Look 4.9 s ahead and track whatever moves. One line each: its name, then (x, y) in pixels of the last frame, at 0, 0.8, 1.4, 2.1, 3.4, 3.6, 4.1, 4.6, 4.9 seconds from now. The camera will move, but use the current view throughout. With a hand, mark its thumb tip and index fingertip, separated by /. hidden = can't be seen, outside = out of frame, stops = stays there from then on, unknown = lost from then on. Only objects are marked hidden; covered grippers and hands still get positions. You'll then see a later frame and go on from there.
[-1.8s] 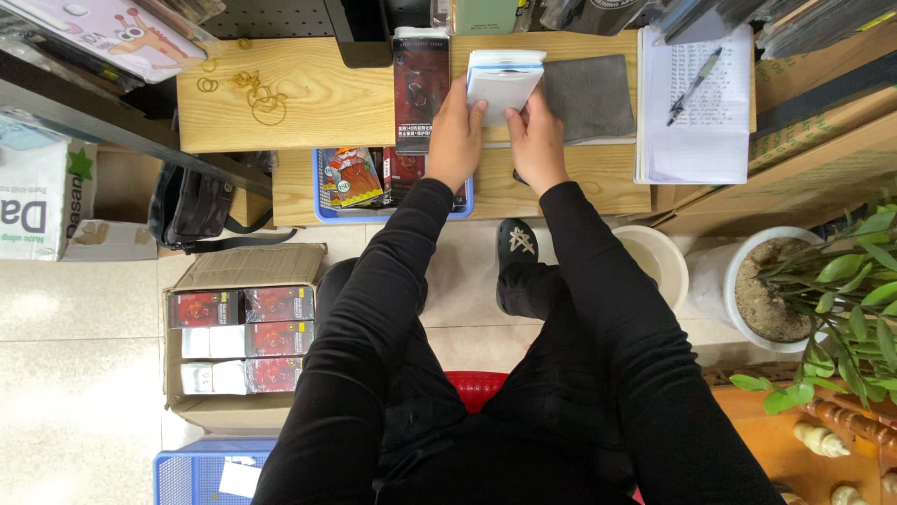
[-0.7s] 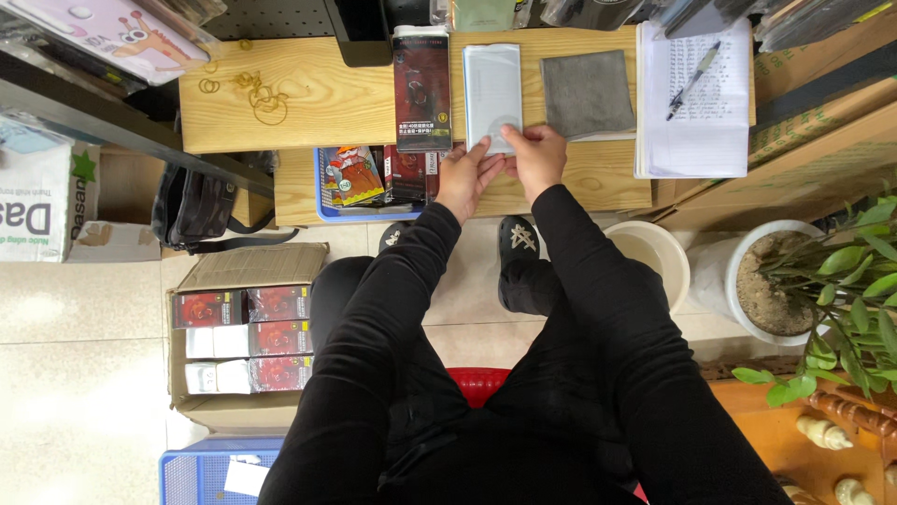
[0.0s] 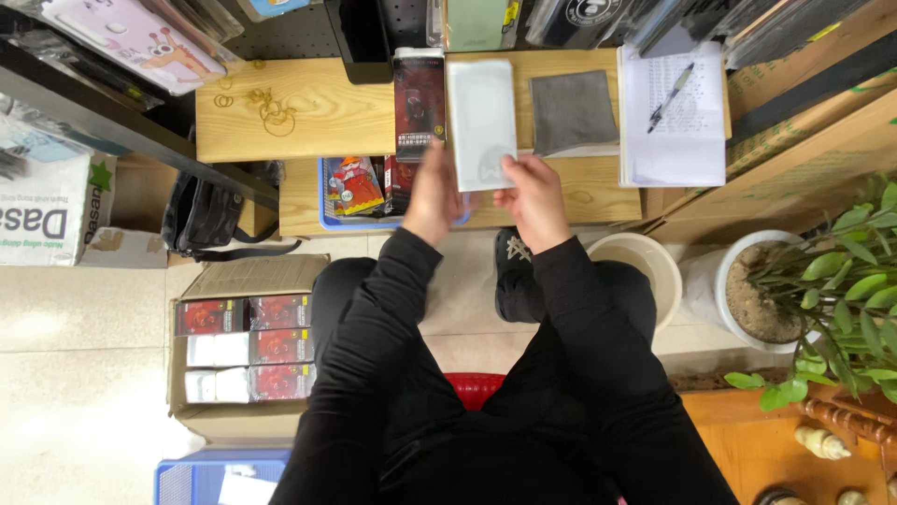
white paper sleeve: (484, 125) (448, 179) (478, 215) (500, 240) (493, 258) (493, 261) (456, 193) (458, 200) (406, 171)
black glass screen protector with eagle logo: hidden (448, 107) (505, 150) (534, 177) (526, 204) (505, 218) (458, 189) (466, 197) (411, 166)
left hand: (439, 140)/(475, 150) (401, 164)/(486, 171) (462, 191)/(513, 203) (492, 208)/(538, 229) (489, 199)/(545, 225) (474, 192)/(538, 221) (424, 155)/(489, 170) (438, 177)/(474, 173) (372, 148)/(429, 136)
right hand: (503, 160)/(501, 168) (451, 236)/(450, 238) (543, 155)/(526, 152) (541, 171)/(546, 175) (589, 116)/(537, 129) (549, 132)/(509, 146) (513, 182)/(508, 126) (489, 209)/(470, 155) (426, 280)/(394, 235)

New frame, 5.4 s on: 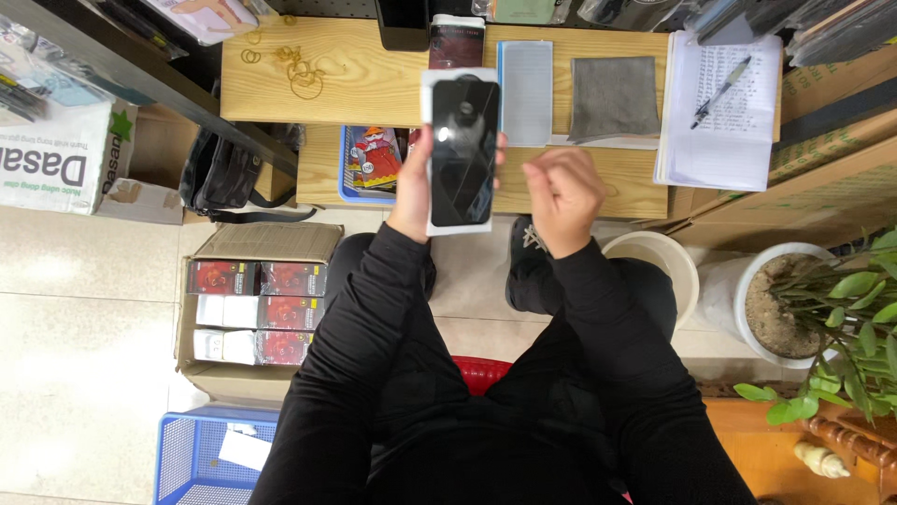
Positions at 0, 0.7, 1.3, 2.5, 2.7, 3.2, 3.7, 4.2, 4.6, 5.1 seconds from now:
white paper sleeve: (460, 151) (460, 158) (441, 147) (452, 154) (480, 168) (494, 198) (498, 187) (487, 175) (446, 149) (488, 183)
black glass screen protector with eagle logo: (462, 151) (470, 156) (450, 142) (459, 145) (483, 168) (501, 197) (500, 187) (491, 174) (453, 149) (489, 183)
left hand: (429, 126)/(487, 129) (431, 140)/(477, 135) (407, 119)/(480, 118) (420, 122)/(486, 129) (439, 128)/(484, 137) (490, 169)/(522, 177) (484, 161)/(519, 165) (459, 152)/(514, 165) (406, 117)/(486, 122) (474, 152)/(517, 165)
right hand: (529, 166)/(531, 192) (458, 245)/(437, 191) (452, 268)/(421, 227) (449, 258)/(420, 218) (474, 239)/(447, 191) (540, 189)/(525, 127) (521, 187)/(520, 121) (541, 174)/(546, 104) (438, 278)/(416, 225) (504, 215)/(483, 157)

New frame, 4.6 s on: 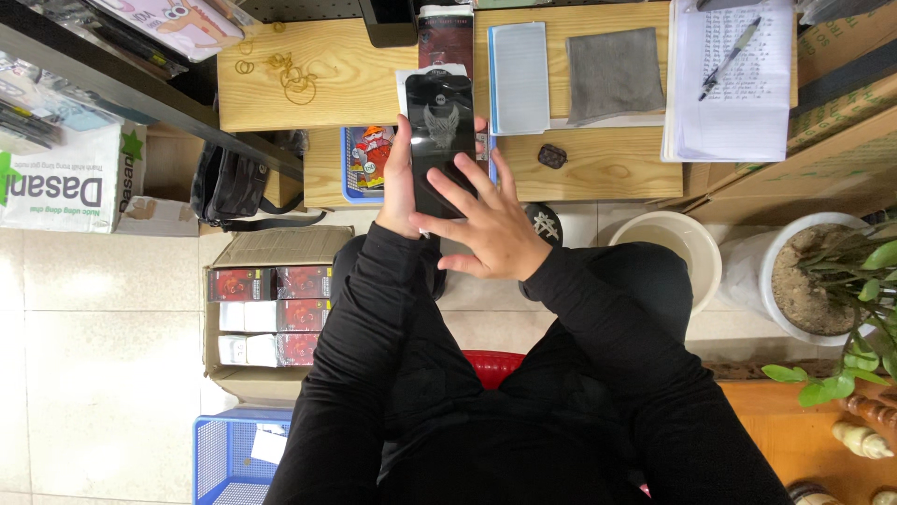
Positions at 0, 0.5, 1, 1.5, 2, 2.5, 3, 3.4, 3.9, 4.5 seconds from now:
white paper sleeve: (436, 147) (480, 178) (483, 173) (484, 172) (442, 144) (410, 136) (399, 140) (418, 148) stops
black glass screen protector with eagle logo: (443, 146) (482, 178) (484, 171) (490, 167) (448, 144) (414, 134) (399, 129) (418, 134) stops
left hand: (392, 118)/(475, 116) (463, 148)/(510, 157) (450, 145)/(512, 157) (458, 144)/(488, 137) (410, 127)/(440, 114) (369, 117)/(427, 92) (351, 118)/(399, 78) (368, 118)/(440, 105) (368, 120)/(441, 107) (365, 119)/(423, 99)
right hand: (436, 277)/(410, 226) (498, 210)/(472, 152) (540, 171)/(539, 100) (518, 171)/(531, 99) (498, 191)/(479, 137) (489, 206)/(457, 165) (492, 204)/(466, 162) (459, 253)/(437, 201) (475, 238)/(451, 190) (473, 243)/(453, 190)

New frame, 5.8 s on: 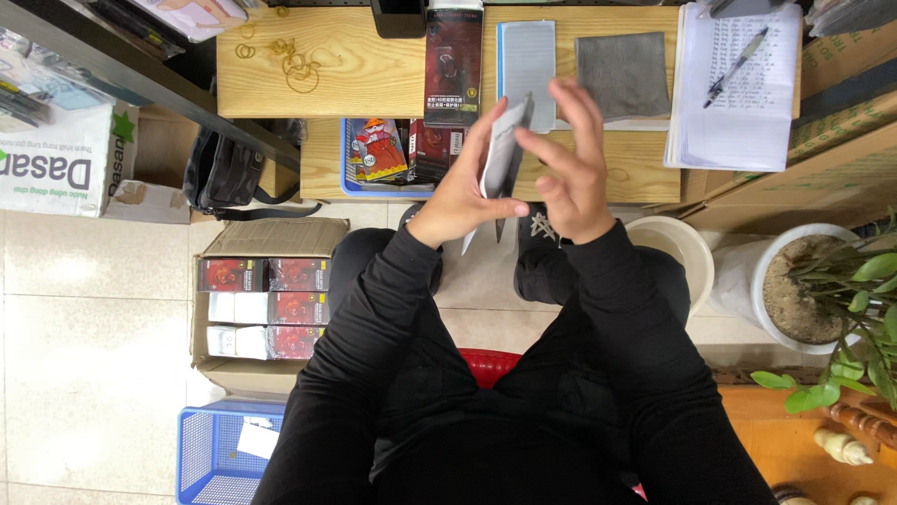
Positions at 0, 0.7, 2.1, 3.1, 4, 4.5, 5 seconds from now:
white paper sleeve: (496, 161) (511, 161) (481, 144) (438, 141) (465, 154) (472, 166) (484, 158)
black glass screen protector with eagle logo: (512, 166) (529, 162) (535, 179) (536, 180) (543, 168) (540, 174) (534, 174)
left hand: (529, 217)/(504, 109) (537, 211)/(508, 115) (504, 160)/(469, 98) (429, 119)/(453, 120) (444, 121)/(453, 141) (459, 142)/(469, 148) (495, 164)/(494, 149)
right hand: (545, 186)/(515, 140) (566, 131)/(558, 86) (590, 131)/(522, 109) (591, 130)/(522, 108) (602, 117)/(537, 96) (598, 129)/(531, 100) (576, 136)/(532, 94)

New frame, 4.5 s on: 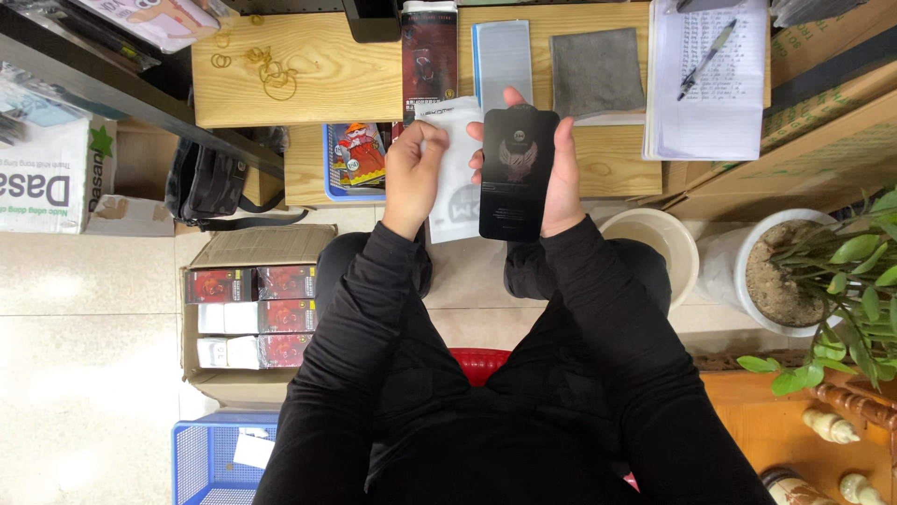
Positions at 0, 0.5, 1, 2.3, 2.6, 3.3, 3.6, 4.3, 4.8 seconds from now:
white paper sleeve: (451, 168) (462, 159) (487, 154) (470, 199) (471, 201) (476, 199) (486, 224) (471, 172) (478, 183)
black glass screen protector with eagle logo: (517, 174) (511, 174) (510, 140) (483, 175) (483, 176) (484, 171) (502, 198) (549, 169) (532, 173)
left hand: (437, 145)/(447, 150) (473, 166)/(471, 150) (504, 172)/(494, 123) (450, 161)/(503, 165) (446, 160)/(495, 160) (451, 151)/(512, 159) (476, 170)/(526, 190) (470, 147)/(479, 148) (485, 160)/(489, 142)
right hand: (570, 127)/(505, 101) (548, 135)/(506, 95) (515, 144)/(528, 95) (529, 155)/(533, 112) (528, 155)/(531, 114) (522, 146)/(524, 102) (548, 160)/(516, 101) (582, 136)/(545, 83) (544, 145)/(527, 91)

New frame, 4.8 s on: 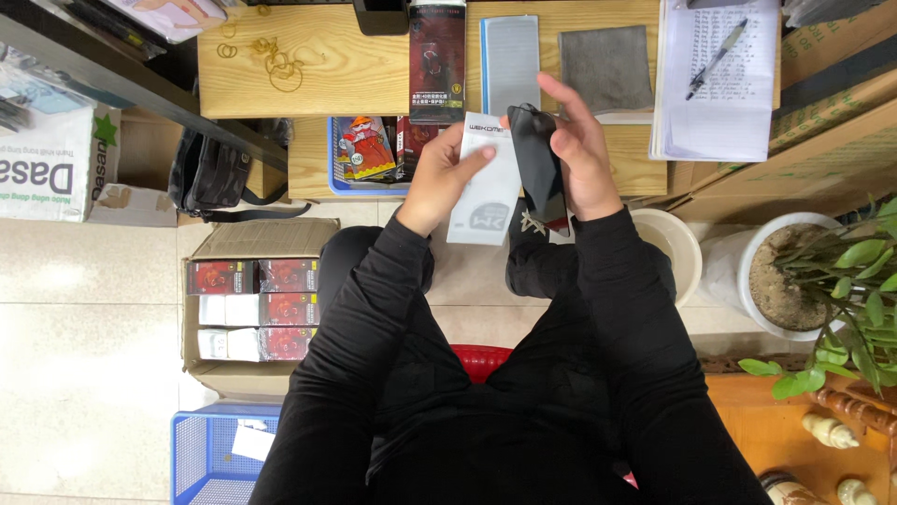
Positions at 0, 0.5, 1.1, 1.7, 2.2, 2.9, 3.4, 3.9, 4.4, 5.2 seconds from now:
white paper sleeve: (485, 178) (492, 202) (500, 223) (510, 218) (481, 195) (488, 187) (479, 126) (490, 130) (485, 123) (485, 118)
black glass screen protector with eagle logo: (540, 168) (603, 127) (574, 132) (526, 140) hidden hidden hidden hidden hidden hidden
left hand: (492, 155)/(496, 137) (509, 174)/(507, 182) (527, 208)/(531, 207) (515, 179)/(515, 179) (493, 152)/(490, 151) (503, 172)/(499, 165) (445, 133)/(431, 111) (479, 142)/(439, 118) (444, 127)/(438, 115) (420, 113)/(444, 114)
right hand: (554, 140)/(537, 86) (673, 82)/(615, 56) (634, 84)/(577, 62) (568, 114)/(533, 94) (493, 171)/(495, 135) (502, 161)/(504, 140) (507, 132)/(517, 124) (487, 142)/(535, 132) (517, 128)/(528, 120) (527, 137)/(528, 117)

